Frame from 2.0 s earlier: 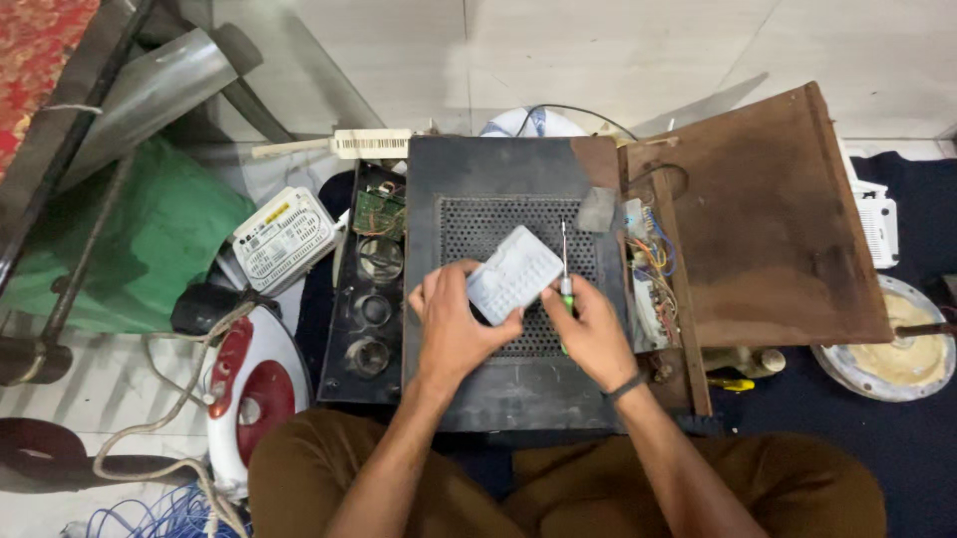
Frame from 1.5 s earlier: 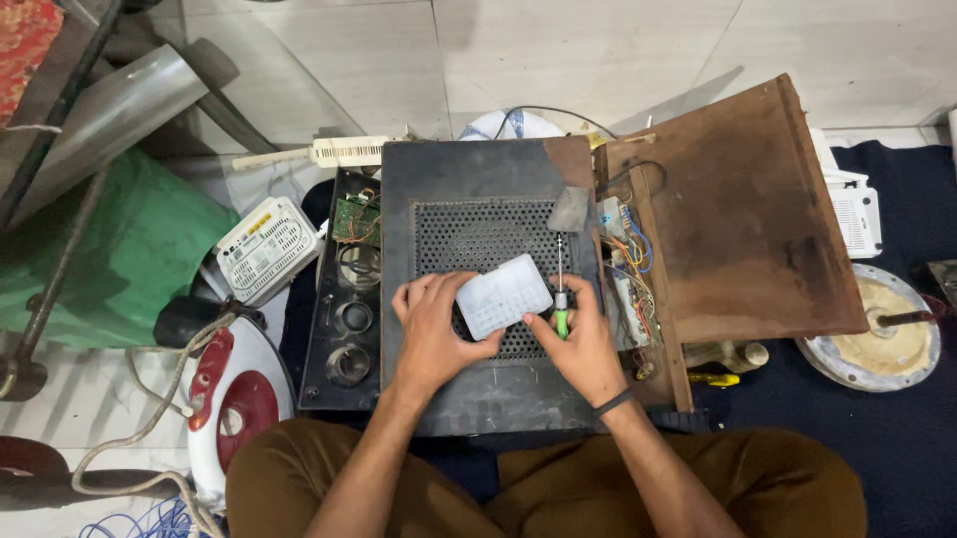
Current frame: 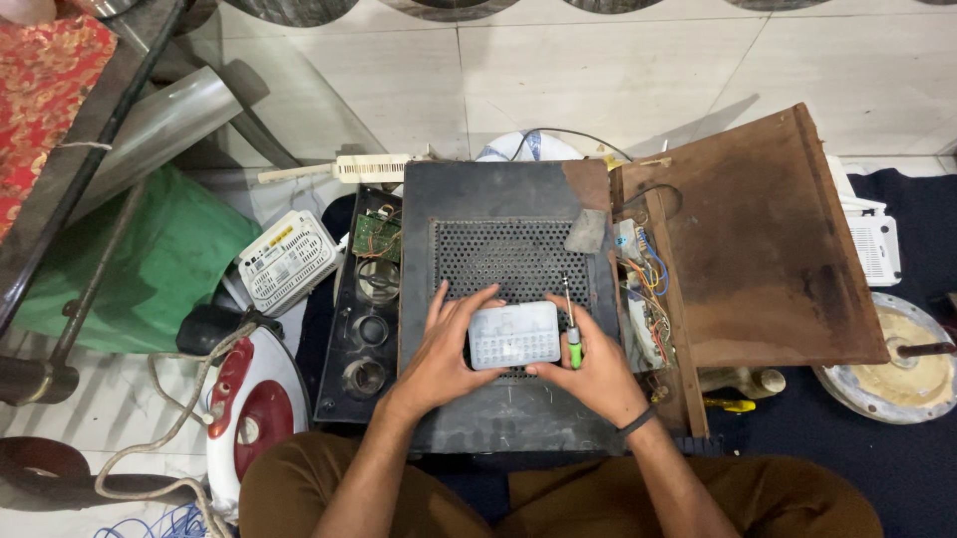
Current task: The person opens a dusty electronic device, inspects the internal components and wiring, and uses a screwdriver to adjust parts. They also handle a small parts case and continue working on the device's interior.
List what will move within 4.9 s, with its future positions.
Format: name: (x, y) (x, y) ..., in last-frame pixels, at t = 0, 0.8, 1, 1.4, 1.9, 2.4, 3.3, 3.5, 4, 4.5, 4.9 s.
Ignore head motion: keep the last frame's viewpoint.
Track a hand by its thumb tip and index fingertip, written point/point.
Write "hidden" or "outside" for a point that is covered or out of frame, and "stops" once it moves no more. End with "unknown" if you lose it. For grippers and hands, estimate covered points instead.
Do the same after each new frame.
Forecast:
translucent plastic bit case: (514, 335) (518, 338) (517, 336) (518, 334) (521, 330) (525, 363) (514, 343) (518, 345) stops
left hand: (504, 375)/(495, 286) (508, 375)/(500, 309) (511, 373)/(496, 304) (504, 353)/(501, 311) (508, 336)/(482, 279) (527, 406)/(528, 306) (530, 390)/(521, 319) (532, 391)/(520, 315) (525, 391)/(535, 308) (526, 388)/(541, 310) (526, 379)/(534, 302)
right hand: (528, 370)/(552, 298) (533, 376)/(541, 312) (535, 369)/(550, 305) (536, 356)/(543, 317) (544, 338)/(554, 322) (543, 349)/(537, 332) (540, 358)/(533, 338) (537, 355)/(532, 348) (538, 352)/(535, 356) (540, 352)/(540, 359) (547, 341)/(544, 345)

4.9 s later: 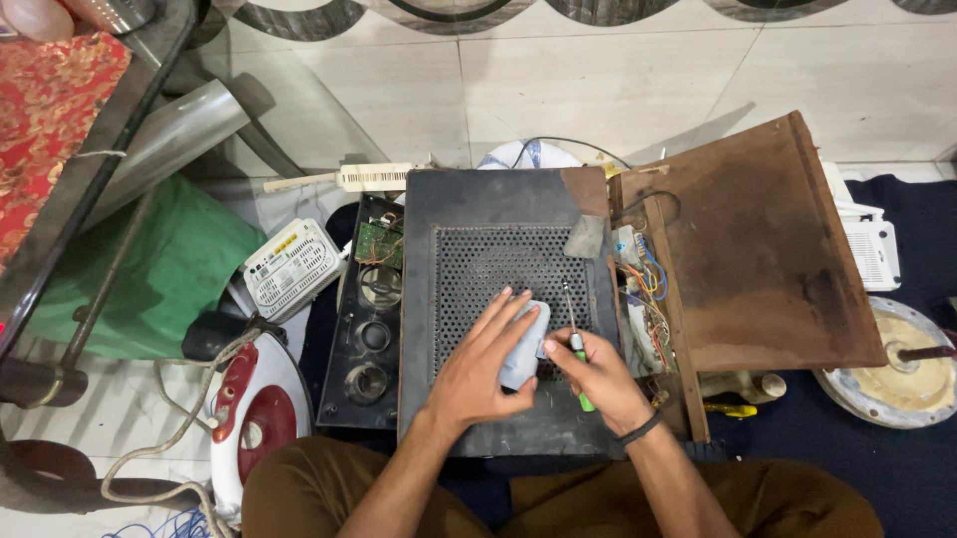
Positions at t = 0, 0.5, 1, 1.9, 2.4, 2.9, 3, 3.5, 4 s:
translucent plastic bit case: (525, 347) (504, 329) (495, 318) stops
green-handled screwdriver: (577, 345) (572, 344) (570, 351) (565, 342) (561, 343) stops
left hand: (528, 384)/(534, 307) (458, 336)/(474, 280) (422, 300)/(439, 279) (478, 329)/(492, 310) (466, 326)/(484, 302) stops
right hand: (549, 346)/(546, 350) (538, 354)/(544, 350) (556, 333)/(545, 354) (544, 348)/(545, 344) (539, 353)/(538, 346) (531, 361)/(535, 352) stops

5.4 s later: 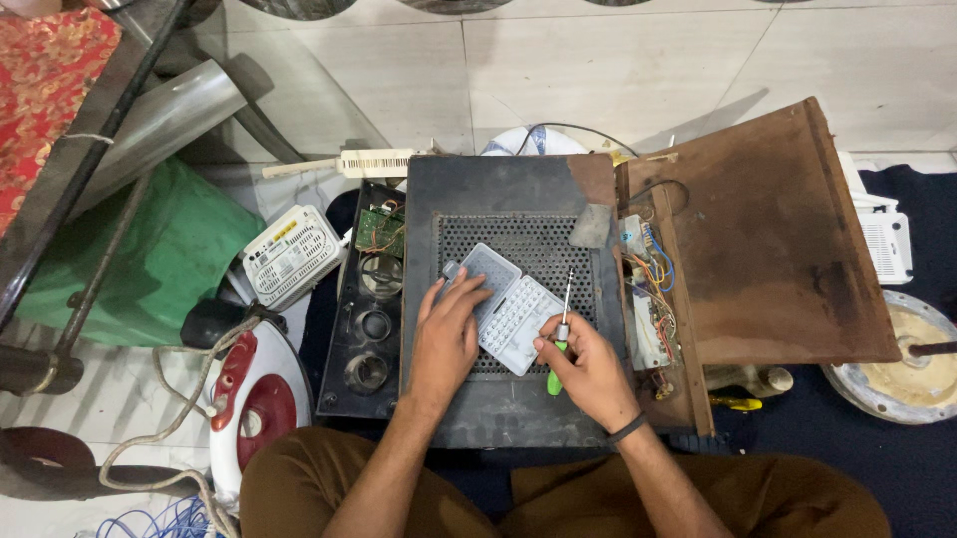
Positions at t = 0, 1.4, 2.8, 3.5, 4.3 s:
left hand: (468, 316)/(486, 293) (468, 317)/(487, 294) (467, 316)/(486, 294) (488, 330)/(499, 318) (508, 345)/(504, 325)
right hand: (537, 344)/(541, 337) (537, 345)/(541, 337) (538, 344)/(542, 337) (543, 337)/(547, 313) (544, 333)/(548, 313)

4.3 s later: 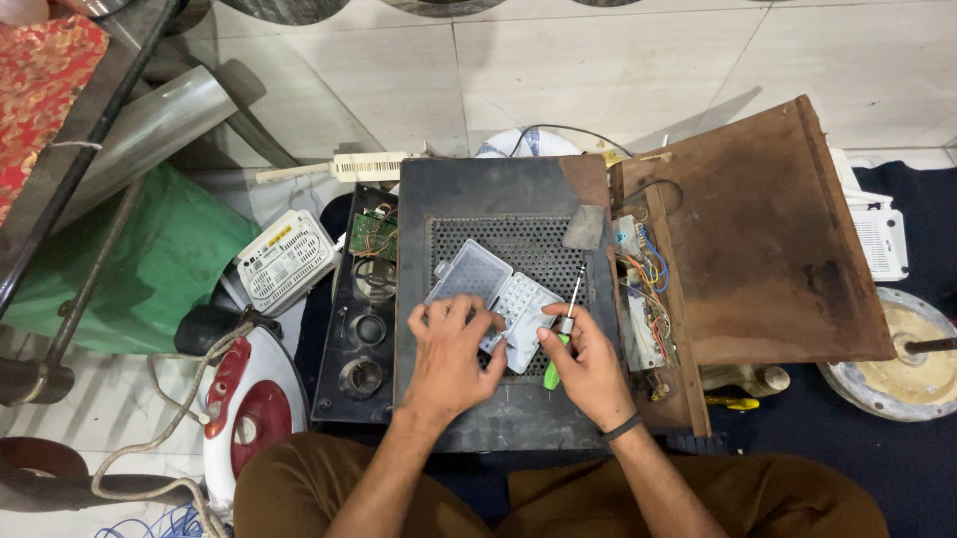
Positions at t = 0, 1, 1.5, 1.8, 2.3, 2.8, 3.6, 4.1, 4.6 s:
translucent plastic bit case: (499, 302) (500, 301) (492, 298) (481, 291) stops
green-handled screwdriver: (565, 329) (563, 330) (554, 335) (550, 335) (553, 335) (538, 350) stops
left hand: (504, 347)/(500, 327) (506, 346)/(501, 331) (501, 341)/(498, 328) (491, 329)/(488, 318) (484, 315)/(483, 302) (486, 319)/(476, 276) (485, 319)/(476, 279) (483, 318)/(488, 301) (483, 315)/(490, 303)
right hand: (541, 334)/(544, 313) (538, 337)/(541, 317) (533, 344)/(533, 318) (530, 345)/(530, 306) (532, 345)/(532, 309) (522, 359)/(516, 327) stops

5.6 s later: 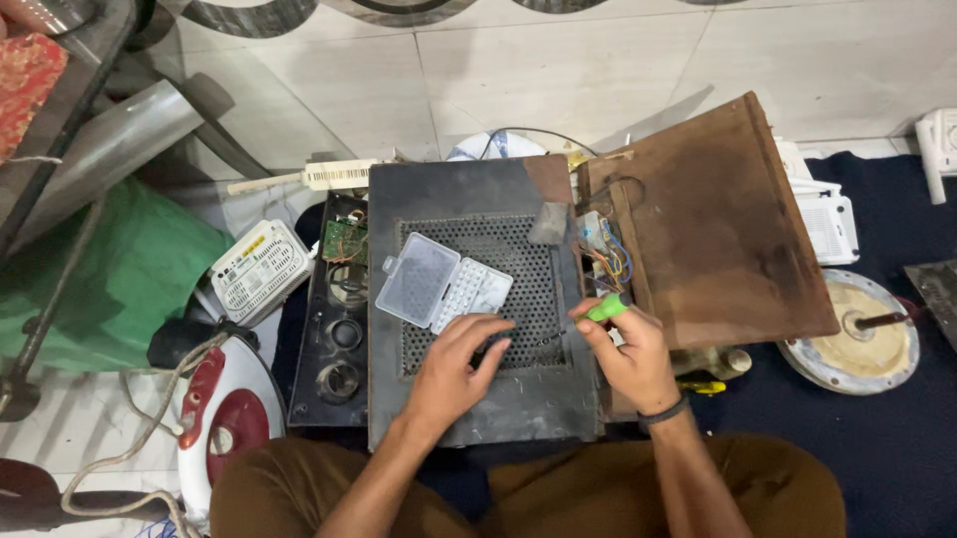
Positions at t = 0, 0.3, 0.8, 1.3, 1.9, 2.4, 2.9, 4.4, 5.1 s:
green-handled screwdriver: (595, 312) (605, 328) (607, 338) (610, 336) (610, 334) (610, 333) (598, 343) (600, 348) (596, 357)
left hand: (506, 345)/(506, 325) (555, 380)/(562, 344) (558, 379)/(569, 351) (560, 377)/(570, 351) (559, 377)/(569, 349) (561, 377)/(569, 350) (580, 370)/(586, 347) (576, 364)/(580, 358) (578, 365)/(581, 355)
right hand: (582, 323)/(581, 313) (593, 339)/(594, 326) (597, 349)/(598, 340) (597, 346)/(600, 335) (596, 343)/(599, 333) (597, 343)/(602, 334) (588, 361)/(587, 344) (617, 341)/(599, 347) (597, 368)/(589, 347)

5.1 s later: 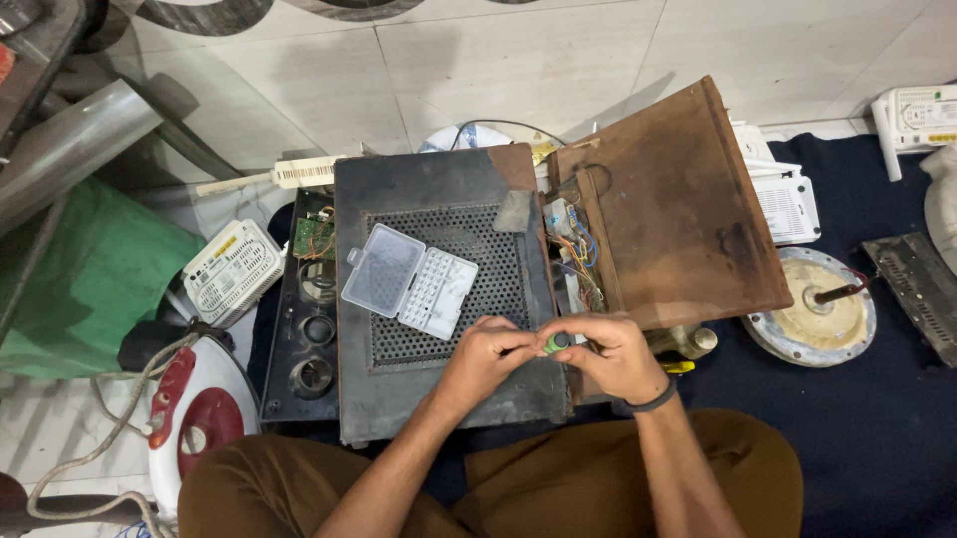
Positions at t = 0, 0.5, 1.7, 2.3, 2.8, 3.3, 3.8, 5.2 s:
green-handled screwdriver: (555, 344) (557, 329) (559, 318) (556, 336) (561, 338) (555, 330) stops
left hand: (539, 352)/(542, 342) (537, 349)/(539, 338) (545, 346)/(548, 330) (544, 349)/(555, 332) (552, 353)/(549, 333) (548, 348)/(554, 327) (557, 354)/(537, 334) (549, 349)/(550, 334)
right hand: (554, 354)/(546, 333) (541, 347)/(565, 329) (551, 332)/(575, 319) (556, 348)/(555, 327) (551, 357)/(554, 320) (552, 342)/(561, 322) (549, 355)/(540, 320) (549, 343)/(550, 318)

